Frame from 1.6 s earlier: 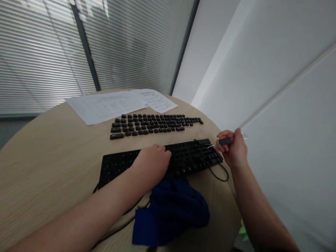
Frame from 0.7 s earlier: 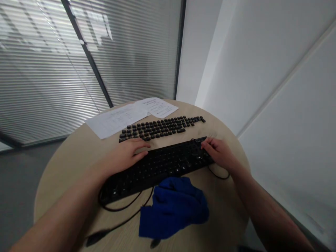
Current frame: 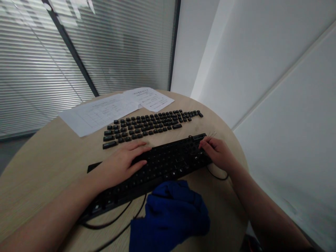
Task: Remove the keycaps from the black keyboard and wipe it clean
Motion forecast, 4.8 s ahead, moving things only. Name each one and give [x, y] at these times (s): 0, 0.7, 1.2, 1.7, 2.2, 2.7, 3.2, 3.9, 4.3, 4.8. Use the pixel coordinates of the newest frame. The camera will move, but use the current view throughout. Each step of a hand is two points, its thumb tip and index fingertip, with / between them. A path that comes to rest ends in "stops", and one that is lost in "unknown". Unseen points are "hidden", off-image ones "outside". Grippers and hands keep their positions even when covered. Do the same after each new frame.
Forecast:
wire keycap puller: [206, 143] [211, 147] [212, 147] [210, 149] [206, 151] [209, 152] [214, 150] [171, 173] [172, 171] [182, 179]
small black keycap: hidden hidden hidden hidden hidden hidden [201, 154] [151, 162] [148, 161] [157, 174]
left hand: [146, 160]/[152, 149] [149, 164]/[155, 151] stops
right hand: [200, 142]/[201, 149] [212, 141]/[207, 147] [208, 143]/[208, 149] [203, 147]/[204, 152] [200, 151]/[201, 155] [203, 150]/[204, 155] [215, 141]/[212, 147] [167, 175]/[163, 180] [169, 172]/[168, 176] [171, 173]/[162, 173]

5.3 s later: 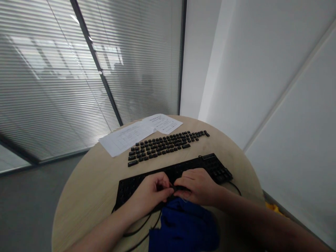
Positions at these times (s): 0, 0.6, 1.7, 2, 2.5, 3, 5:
wire keycap puller: [190, 189] [209, 142] [215, 137] [232, 145] [231, 159] [227, 161] [226, 162]
small black keycap: [172, 187] [196, 143] [193, 144] stops
left hand: [174, 191]/[169, 190] [153, 167]/[154, 173] [155, 168]/[155, 171] [158, 175]/[159, 172] [171, 193]/[175, 176] stops
right hand: [175, 193]/[176, 188] [197, 146]/[198, 145] [203, 133]/[202, 135] [236, 129]/[221, 139] [228, 155]/[225, 157] [221, 159]/[221, 164] [220, 160]/[221, 166]

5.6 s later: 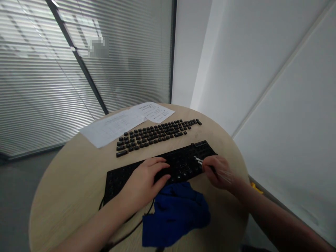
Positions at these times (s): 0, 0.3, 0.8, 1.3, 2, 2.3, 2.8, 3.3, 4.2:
wire keycap puller: [209, 167] [183, 182] [178, 183] [173, 179] [191, 172] [186, 176] [202, 144] [201, 128] [226, 128]
small black keycap: [194, 158] [166, 169] [163, 166] [159, 166] [165, 169] [166, 173] [188, 140] [189, 130] [188, 131]
left hand: [167, 174]/[170, 168] [166, 171]/[165, 170] [166, 170]/[164, 170] [158, 169]/[157, 169] [166, 171]/[162, 173] [168, 177]/[167, 176] [159, 169]/[163, 157] [154, 169]/[157, 149] [153, 168]/[159, 160]
right hand: [205, 166]/[203, 168] [180, 181]/[181, 190] [175, 182]/[177, 190] [169, 183]/[170, 185] [179, 166]/[168, 159] [172, 177]/[167, 174] [189, 142]/[187, 139] [191, 132]/[190, 130] [227, 116]/[215, 123]

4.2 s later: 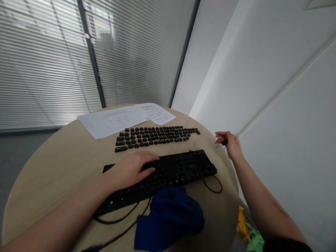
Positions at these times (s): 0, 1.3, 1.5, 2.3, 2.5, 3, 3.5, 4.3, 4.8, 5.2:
black keyboard: [160, 176] [148, 176] [147, 175] [143, 176] stops
wire keycap puller: [225, 141] [209, 158] [210, 152] [210, 161] [209, 160] [208, 161] [207, 161] [213, 161] [200, 179] [198, 185]
small black keycap: hidden hidden hidden hidden hidden hidden hidden [200, 162] [184, 167] [182, 169]
left hand: [154, 168]/[160, 161] [168, 186]/[172, 176] [168, 184]/[170, 176] [175, 184]/[177, 165] stops
right hand: [227, 131]/[215, 135] [209, 152]/[206, 155] [208, 146]/[206, 150] [207, 157]/[206, 157] [205, 160]/[205, 160] [204, 160]/[204, 160] [203, 163]/[201, 165] [210, 157]/[211, 159] [195, 183]/[196, 181] [190, 193]/[192, 191]

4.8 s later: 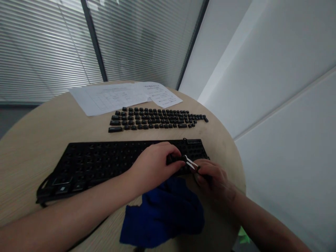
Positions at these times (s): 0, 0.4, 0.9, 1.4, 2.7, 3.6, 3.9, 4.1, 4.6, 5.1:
wire keycap puller: [203, 173] [199, 180] [205, 168] [207, 171] [210, 129] [213, 126] [226, 123] [232, 138] [227, 152] [221, 158]
small black keycap: [184, 159] [182, 162] [176, 155] [179, 160] [197, 125] stops
left hand: [182, 162]/[180, 159] [181, 162]/[176, 164] [175, 157]/[171, 160] [177, 161]/[175, 162] [165, 154]/[168, 156] [164, 153]/[166, 155] [164, 153]/[166, 154] [165, 156]/[168, 158] [167, 161]/[172, 154] [169, 162]/[172, 154]
right hand: [196, 177]/[197, 175] [188, 188]/[191, 187] [197, 168]/[196, 168] [196, 163]/[189, 159] [198, 126]/[197, 125] [205, 122]/[203, 119] [235, 113]/[218, 117] [244, 126]/[224, 134] [226, 147]/[222, 150] [217, 151]/[216, 156]

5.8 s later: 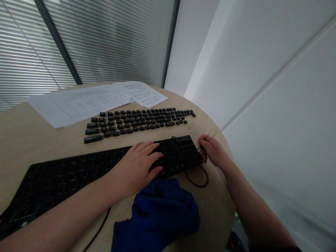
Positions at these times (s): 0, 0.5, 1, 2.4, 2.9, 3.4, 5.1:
wire keycap puller: [204, 146] [206, 151] [214, 147] [185, 160] [178, 171] [201, 121] [218, 142]
small black keycap: hidden hidden [199, 150] [154, 155] [159, 161] [194, 116] [190, 120]
left hand: [160, 166]/[163, 157] [160, 166]/[163, 157] [160, 167]/[162, 158] [152, 159]/[150, 160] [160, 166]/[159, 168] [158, 159]/[159, 155] [159, 169]/[164, 160]
right hand: [199, 142]/[200, 146] [200, 148]/[200, 153] [213, 140]/[212, 146] [180, 156]/[177, 161] [163, 169]/[158, 165] [193, 119]/[192, 118] [225, 133]/[211, 139]

